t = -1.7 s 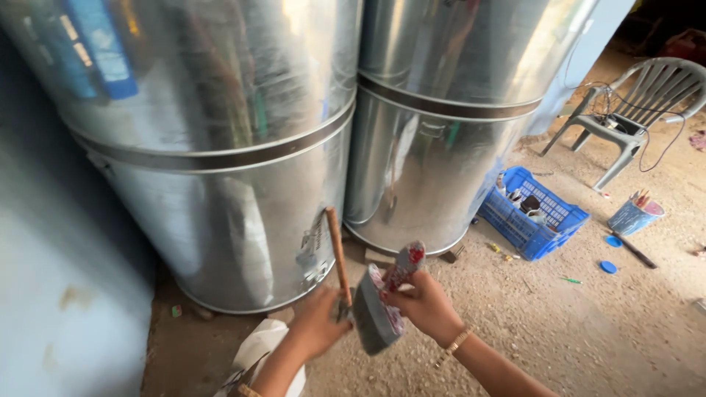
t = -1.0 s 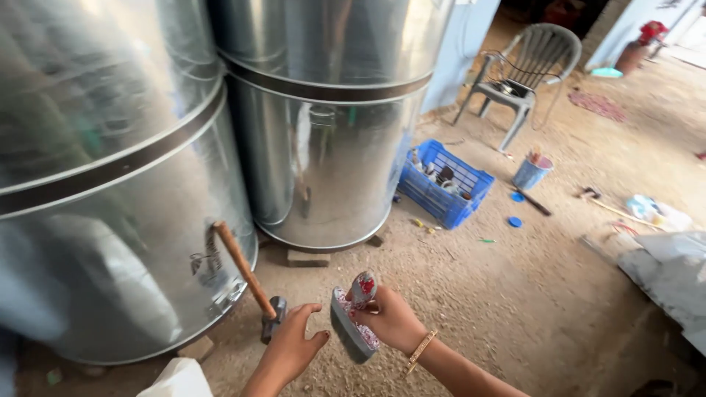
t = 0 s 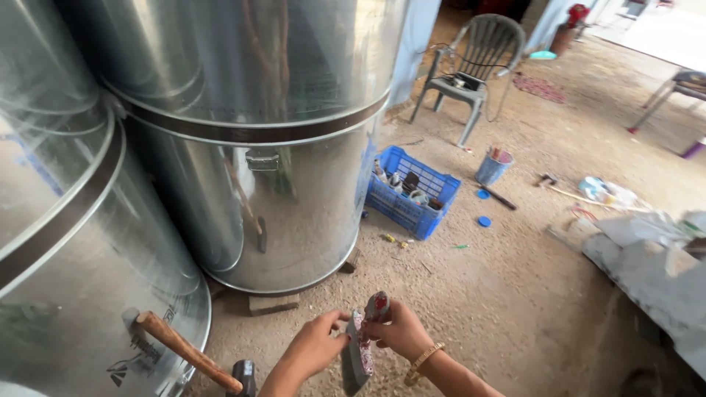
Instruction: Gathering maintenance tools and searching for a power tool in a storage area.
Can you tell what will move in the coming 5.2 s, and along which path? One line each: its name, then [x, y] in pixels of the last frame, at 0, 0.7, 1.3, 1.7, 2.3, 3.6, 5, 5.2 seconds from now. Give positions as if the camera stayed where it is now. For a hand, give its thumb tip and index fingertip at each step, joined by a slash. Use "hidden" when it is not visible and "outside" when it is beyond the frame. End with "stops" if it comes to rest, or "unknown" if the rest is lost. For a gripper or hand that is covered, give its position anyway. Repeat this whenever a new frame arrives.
wide paint-stained paintbrush: [363, 341] [404, 252] [438, 193] [491, 175] [565, 172] [591, 147] [571, 115] [559, 117]
left hand: [349, 337]/[349, 319] [403, 269]/[394, 261] [430, 213]/[424, 207] [469, 192]/[473, 200] [531, 191]/[536, 197] [597, 130]/[587, 131] [542, 151]/[538, 148] [538, 153]/[533, 150]
right hand: [368, 328]/[370, 319] [398, 254]/[408, 250] [433, 195]/[439, 193] [484, 173]/[493, 176] [562, 171]/[559, 168] [601, 143]/[601, 141] [578, 111]/[575, 111] [564, 112]/[561, 111]

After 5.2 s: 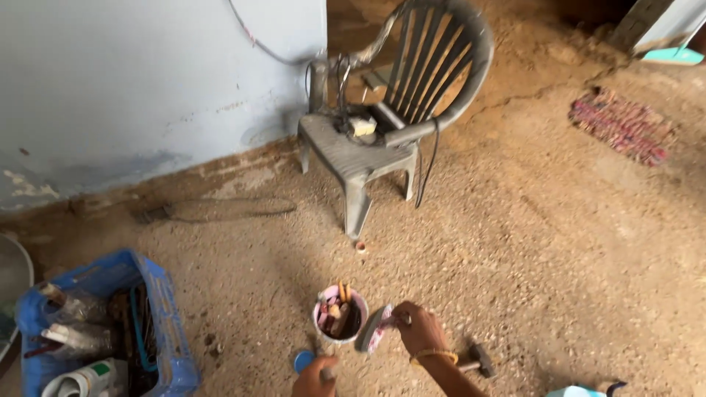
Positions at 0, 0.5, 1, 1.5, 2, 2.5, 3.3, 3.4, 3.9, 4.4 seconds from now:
wide paint-stained paintbrush: [378, 328] [348, 309] [339, 313] [337, 316] [335, 315] [355, 314] [337, 315] stops
left hand: [329, 378]/[332, 359] [324, 369]/[328, 360] [329, 372]/[332, 360] [323, 354]/[324, 345] [320, 372]/[322, 363] [322, 373]/[326, 366] [311, 345]/[305, 328] [298, 348]/[293, 329] [282, 356]/[276, 332] [372, 301]/[362, 286]
right hand: [395, 319]/[394, 312] [362, 307]/[357, 302] [339, 319]/[335, 315] [342, 316]/[340, 313] [343, 311]/[338, 308] [361, 313]/[357, 310] [339, 327]/[343, 303] [341, 325]/[343, 300] [351, 313]/[342, 292] [460, 256]/[447, 240]

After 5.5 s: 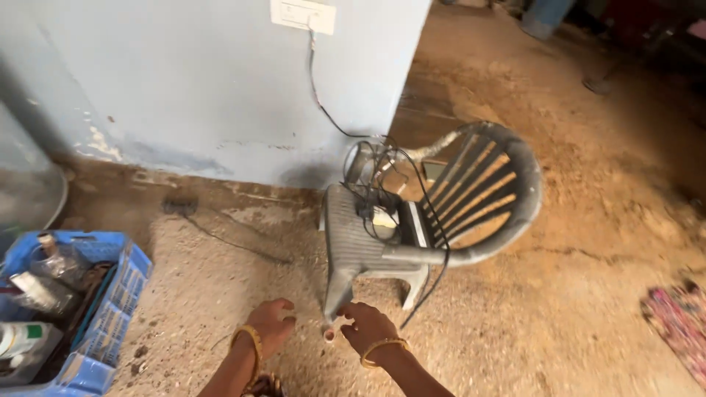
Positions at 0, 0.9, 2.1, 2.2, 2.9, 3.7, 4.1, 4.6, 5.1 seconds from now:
small tape roll with red core: [329, 334] [329, 334] [329, 334] [329, 334] [332, 333] [288, 321] [269, 343] outside outside
left hand: [293, 319]/[288, 306] [328, 303]/[320, 296] [332, 344]/[323, 337] [330, 345]/[321, 338] [320, 346]/[313, 342] [289, 331]/[284, 331] [267, 362]/[260, 359] outside outside
right hand: [344, 327]/[341, 312] [365, 286]/[358, 280] [338, 325]/[324, 310] [337, 328]/[324, 315] [337, 335]/[326, 325] [296, 323]/[283, 309] [277, 328]/[266, 324] outside outside

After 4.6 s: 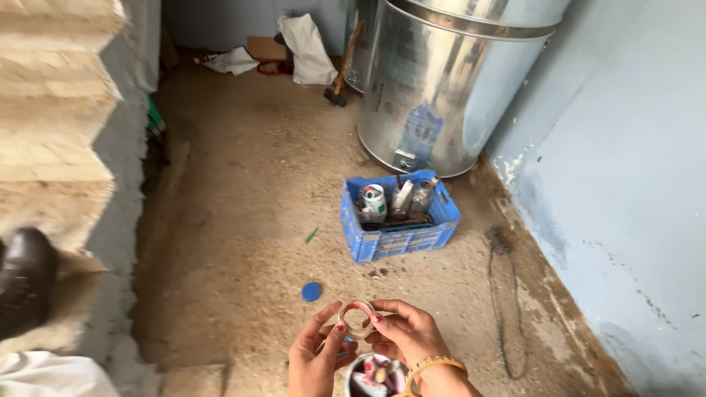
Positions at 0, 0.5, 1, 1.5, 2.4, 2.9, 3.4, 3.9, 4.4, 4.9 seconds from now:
small tape roll with red core: [357, 319] [284, 281] [279, 160] [265, 57] outside outside outside outside outside outside
left hand: [341, 327]/[338, 307] [291, 305]/[275, 266] [283, 174]/[268, 149] [268, 68]/[256, 52] outside outside outside outside outside outside
right hand: [378, 318]/[372, 309] [304, 277]/[303, 271] [297, 159]/[294, 159] [268, 63]/[276, 62] outside outside outside outside outside outside

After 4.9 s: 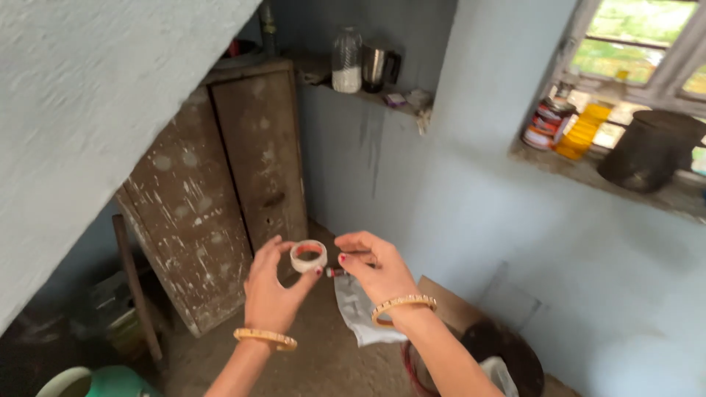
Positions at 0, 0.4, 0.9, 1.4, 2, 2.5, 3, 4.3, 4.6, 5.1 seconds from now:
small tape roll with red core: [308, 256] [321, 206] [326, 172] [282, 123] [252, 107] [237, 108] [273, 107] [304, 156] [303, 162] [292, 157]
brown metal cabinet door with handle: [265, 171] [265, 171] [265, 171] [265, 171] [265, 171] [268, 184] [283, 189] [330, 189] [331, 187] [347, 141]
left hand: [316, 274]/[294, 249] [331, 217]/[306, 202] [334, 178]/[311, 169] [293, 126]/[275, 125] [260, 110]/[251, 107] [248, 112]/[224, 101] [285, 112]/[273, 107] [310, 159]/[297, 154] [310, 167]/[300, 163] [297, 161]/[283, 155]
right hand: [342, 258]/[337, 245] [347, 193]/[340, 184] [361, 150]/[351, 141] [321, 116]/[311, 105] [278, 99]/[270, 91] [277, 105]/[272, 98] [284, 105]/[276, 82] [348, 136]/[343, 116] [345, 139]/[346, 120] [322, 155]/[317, 136]

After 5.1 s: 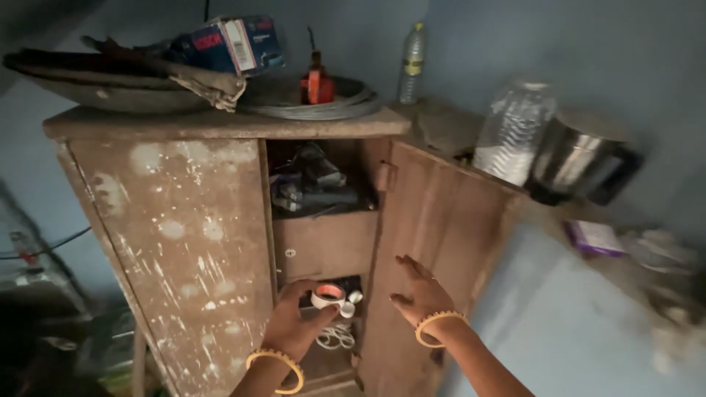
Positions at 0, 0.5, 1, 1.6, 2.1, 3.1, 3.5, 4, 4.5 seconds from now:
small tape roll with red core: [329, 296] [319, 256] [330, 222] [333, 207] [325, 205] [324, 215] stops
left hand: [334, 308]/[317, 285] [323, 265]/[313, 248] [334, 231]/[323, 216] [339, 217]/[327, 199] [329, 211]/[319, 206] [328, 220]/[318, 216] [332, 215]/[319, 205] [333, 217]/[320, 203] [331, 220]/[314, 207]
right hand: [396, 296]/[402, 256] [357, 254]/[373, 222] [331, 209]/[356, 176] [325, 213]/[326, 197] [341, 193]/[338, 189] [351, 188]/[348, 188] [333, 191]/[331, 191] [330, 194]/[332, 188] [343, 203]/[349, 206]

